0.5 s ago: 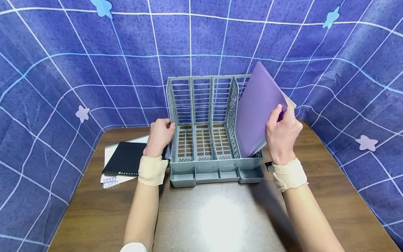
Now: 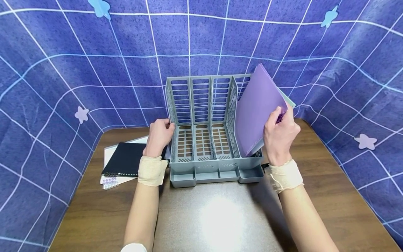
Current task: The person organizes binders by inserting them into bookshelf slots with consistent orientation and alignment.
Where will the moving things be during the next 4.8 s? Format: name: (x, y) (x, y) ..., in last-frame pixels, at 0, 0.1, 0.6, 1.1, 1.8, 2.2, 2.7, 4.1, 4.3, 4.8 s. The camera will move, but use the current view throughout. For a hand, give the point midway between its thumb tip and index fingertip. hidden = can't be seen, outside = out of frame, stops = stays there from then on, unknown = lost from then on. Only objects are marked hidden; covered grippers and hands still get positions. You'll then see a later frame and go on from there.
left hand: (167, 127) (167, 127) (166, 127) (166, 127) (167, 127) (167, 127) (168, 127) (156, 122) (147, 126) (133, 146)
right hand: (276, 105) (276, 105) (271, 111) (272, 113) (283, 107) (293, 113) (302, 130) (249, 166) stops

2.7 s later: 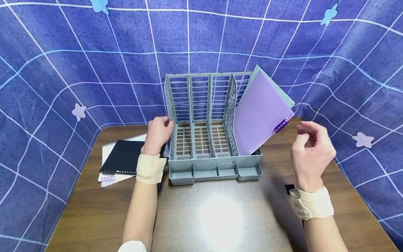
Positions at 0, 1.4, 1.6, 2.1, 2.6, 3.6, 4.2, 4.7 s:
black spiral notebook: (124, 157) (124, 157) (124, 157) (124, 157) (124, 157) (137, 155) stops
left hand: (167, 125) (154, 120) (146, 124) (132, 143) (137, 168) stops
right hand: (301, 129) (247, 164) (247, 167) stops

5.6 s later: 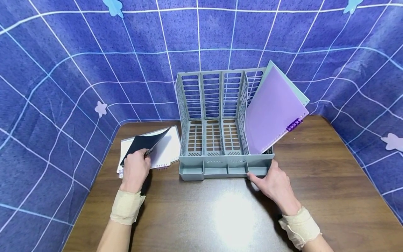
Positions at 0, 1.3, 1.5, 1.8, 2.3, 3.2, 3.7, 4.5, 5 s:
black spiral notebook: (144, 143) (138, 114) (138, 111) (144, 104) (184, 96) (231, 104) (235, 108) (242, 109) (244, 111)
left hand: (143, 153) (125, 134) (126, 131) (134, 126) (172, 121) (220, 111) (225, 114) (231, 121) (237, 123)

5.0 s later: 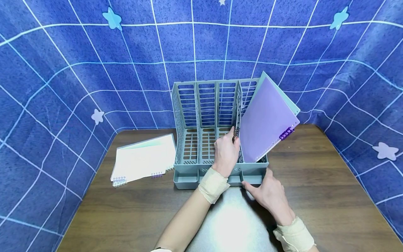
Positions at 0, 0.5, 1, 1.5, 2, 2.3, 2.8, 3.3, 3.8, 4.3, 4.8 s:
black spiral notebook: (237, 119) (238, 123) (238, 123) (238, 122) (235, 127) stops
left hand: (231, 130) (238, 133) (239, 135) (237, 135) (236, 133) (232, 128) (221, 124) (188, 125) (161, 133) (151, 149) (150, 166)

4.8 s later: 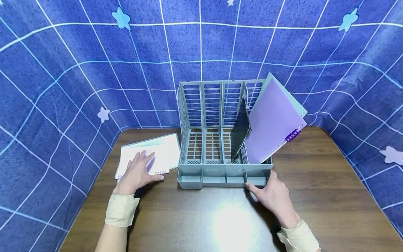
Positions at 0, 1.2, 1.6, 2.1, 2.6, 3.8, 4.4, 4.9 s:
white notebook with lilac rings: (151, 155) (146, 157) (145, 157) (144, 157) (143, 156) (135, 135) (138, 128) (146, 125)
left hand: (154, 164) (150, 168) (152, 168) (150, 162) (148, 164) (124, 148) (121, 146) (129, 140)

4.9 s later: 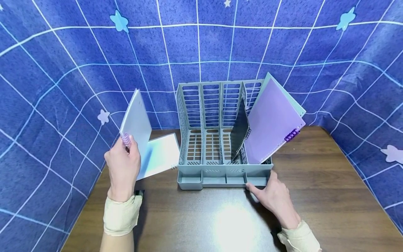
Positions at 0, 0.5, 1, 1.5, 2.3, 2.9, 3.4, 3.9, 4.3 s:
white notebook with lilac rings: (137, 127) (165, 114) (192, 107) (216, 111) (231, 114) (238, 121) (242, 123) stops
left hand: (128, 142) (156, 132) (185, 127) (209, 124) (225, 121) (231, 128) (236, 132) (240, 136) (240, 137)

